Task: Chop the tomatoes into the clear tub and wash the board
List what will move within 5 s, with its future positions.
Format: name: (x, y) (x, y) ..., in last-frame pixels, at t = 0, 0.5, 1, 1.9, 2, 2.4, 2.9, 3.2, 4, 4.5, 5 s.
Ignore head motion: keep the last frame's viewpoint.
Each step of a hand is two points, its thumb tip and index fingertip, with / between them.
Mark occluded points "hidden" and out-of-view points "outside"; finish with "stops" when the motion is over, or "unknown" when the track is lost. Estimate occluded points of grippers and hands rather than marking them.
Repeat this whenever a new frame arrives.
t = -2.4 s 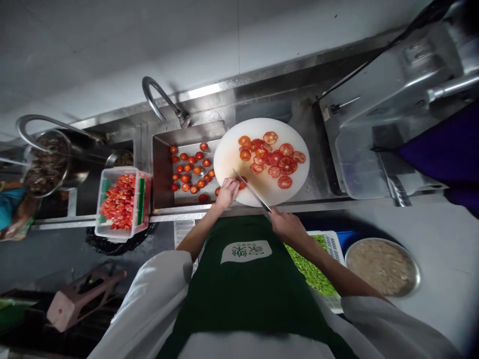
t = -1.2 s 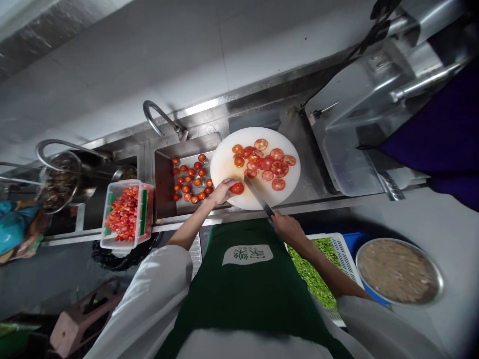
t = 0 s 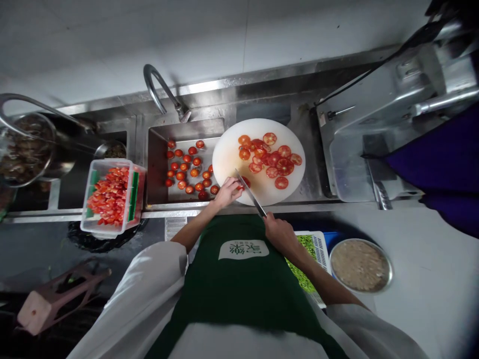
steel cleaver with black handle: (253, 196) (254, 193) (269, 199) (252, 198) (251, 200) (242, 203) (237, 184) (234, 176) (251, 209) (227, 195) (125, 188)
red tomato: (241, 183) (238, 184) (236, 178) (247, 170) (247, 172) (242, 175) (237, 178) (241, 183) (243, 184) (226, 175) (105, 192)
left hand: (241, 189)/(242, 188) (242, 191)/(241, 183) (242, 179)/(242, 175) (252, 180)/(259, 166) (251, 180)/(260, 166) (250, 181)/(260, 168) (240, 172)/(247, 158) (234, 167)/(239, 155) (247, 190)/(250, 181) (230, 175)/(233, 168) (106, 185)/(106, 183)
right hand: (266, 220)/(267, 221) (266, 213)/(268, 215) (280, 220)/(281, 223) (249, 209)/(249, 216) (247, 210)/(247, 218) (238, 210)/(239, 217) (231, 199)/(231, 200) (227, 195)/(229, 193) (245, 218)/(248, 226) (222, 204)/(223, 206) (143, 198)/(145, 200)

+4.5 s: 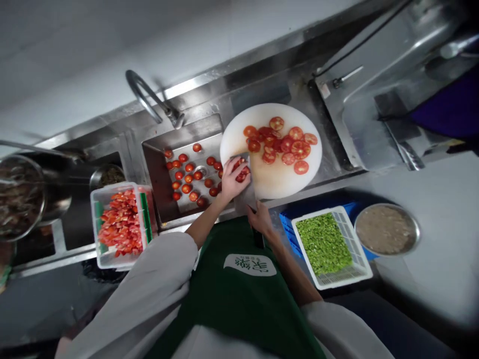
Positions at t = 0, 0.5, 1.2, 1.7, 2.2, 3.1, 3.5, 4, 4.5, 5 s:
steel cleaver with black handle: (247, 194) (136, 215) (266, 175) (275, 186) (279, 186) (267, 176) (274, 189) (267, 183) (282, 182) (262, 172)
red tomato: (241, 174) (113, 225) hidden hidden hidden hidden hidden hidden hidden hidden
left hand: (246, 173)/(246, 164) (113, 217)/(111, 215) (120, 241)/(114, 240) unknown
right hand: (244, 206)/(245, 207) (158, 222)/(161, 222) (272, 196)/(282, 197) (286, 203)/(290, 204) (288, 200)/(293, 203) (286, 198)/(283, 197) (301, 212)/(293, 211) (288, 200)/(280, 197) (302, 199)/(299, 199) (286, 196)/(284, 196)

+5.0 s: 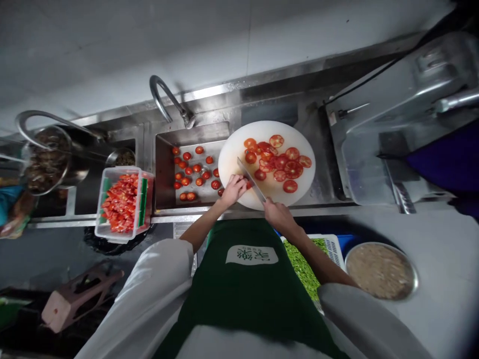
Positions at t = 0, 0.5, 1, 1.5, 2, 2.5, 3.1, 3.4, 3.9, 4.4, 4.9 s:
steel cleaver with black handle: (254, 183) (257, 195) (280, 222) (282, 212) (264, 194) (261, 189) (262, 189) (263, 189) (260, 189) (256, 192) (247, 178)
left hand: (245, 185)/(249, 185) (243, 187)/(245, 188) (246, 180)/(247, 179) (251, 191)/(252, 185) (251, 178)/(248, 175) (249, 178)/(247, 175) (246, 189)/(244, 180) (245, 188)/(244, 178) (246, 180)/(245, 173) (243, 180)/(246, 180) (245, 185)/(244, 180)
right hand: (269, 210)/(269, 210) (272, 220)/(272, 221) (296, 244)/(297, 247) (295, 238)/(295, 243) (272, 214)/(274, 218) (271, 209)/(273, 212) (274, 207)/(276, 209) (276, 209)/(279, 212) (271, 209)/(274, 211) (270, 216)/(272, 218) (258, 199)/(259, 199)

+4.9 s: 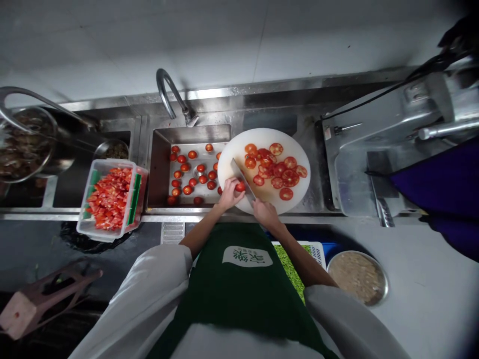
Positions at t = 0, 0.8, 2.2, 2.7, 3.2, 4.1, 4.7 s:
steel cleaver with black handle: (245, 182) (254, 189) (238, 188) (268, 213) (299, 220) (273, 214) (266, 215)
red tomato: (239, 186) (243, 187) (224, 179) (242, 183) (248, 185) (243, 190) (243, 191)
left hand: (243, 188)/(242, 183) (245, 186)/(246, 185) (226, 180)/(224, 181) (234, 179)/(235, 178) (259, 198)/(261, 197) (251, 201)/(252, 201) (248, 202)/(249, 201)
right hand: (254, 203)/(255, 203) (261, 210)/(262, 211) (249, 209)/(251, 211) (284, 239)/(286, 243) (300, 241)/(300, 246) (281, 233)/(282, 237) (282, 241)/(283, 246)

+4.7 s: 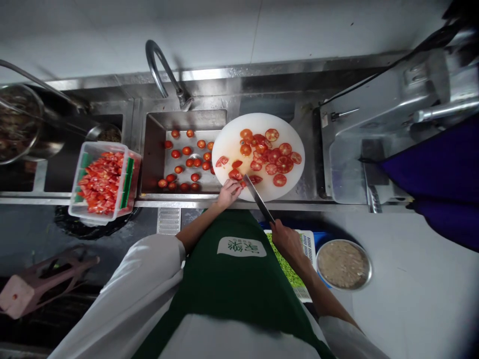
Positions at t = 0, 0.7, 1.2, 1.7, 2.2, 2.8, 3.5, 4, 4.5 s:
steel cleaver with black handle: (259, 200) (254, 196) (279, 211) (256, 201) (209, 184) (213, 167) (265, 163) stops
red tomato: (237, 177) (235, 174) (239, 174) (251, 181) (196, 167) (103, 177) hidden hidden hidden
left hand: (241, 187)/(242, 187) (241, 187)/(242, 188) (242, 174)/(241, 162) (258, 191)/(260, 177) (199, 169)/(194, 157) (108, 171)/(106, 172) (201, 179)/(198, 171) unknown
right hand: (273, 225)/(274, 230) (269, 221)/(271, 225) (281, 223)/(285, 235) (252, 209)/(253, 220) (211, 200)/(212, 204) (212, 179)/(223, 185) (261, 174)/(269, 184) unknown

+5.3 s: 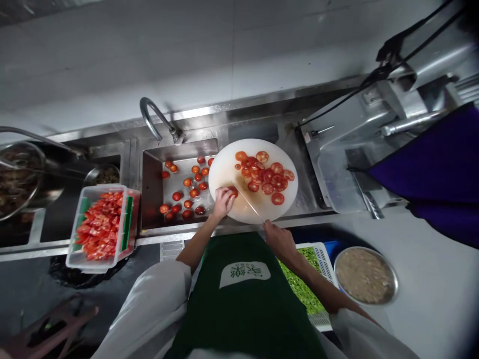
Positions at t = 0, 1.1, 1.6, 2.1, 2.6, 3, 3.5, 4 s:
steel cleaver with black handle: (251, 206) (260, 205) (242, 200) (271, 222) (254, 213) (247, 205) (274, 233) (250, 218)
red tomato: (232, 192) (234, 196) (233, 195) (232, 196) (239, 200) stops
left hand: (232, 196)/(233, 192) (238, 201)/(239, 191) (232, 199)/(235, 198) (226, 199)/(237, 195) (237, 202)/(239, 204) (237, 202)/(240, 202) stops
right hand: (268, 228)/(266, 228) (274, 225)/(274, 227) (260, 222)/(259, 221) (290, 248)/(292, 253) (270, 239)/(271, 242) (261, 228)/(262, 229) (279, 250)/(283, 261) (247, 229)/(247, 239)

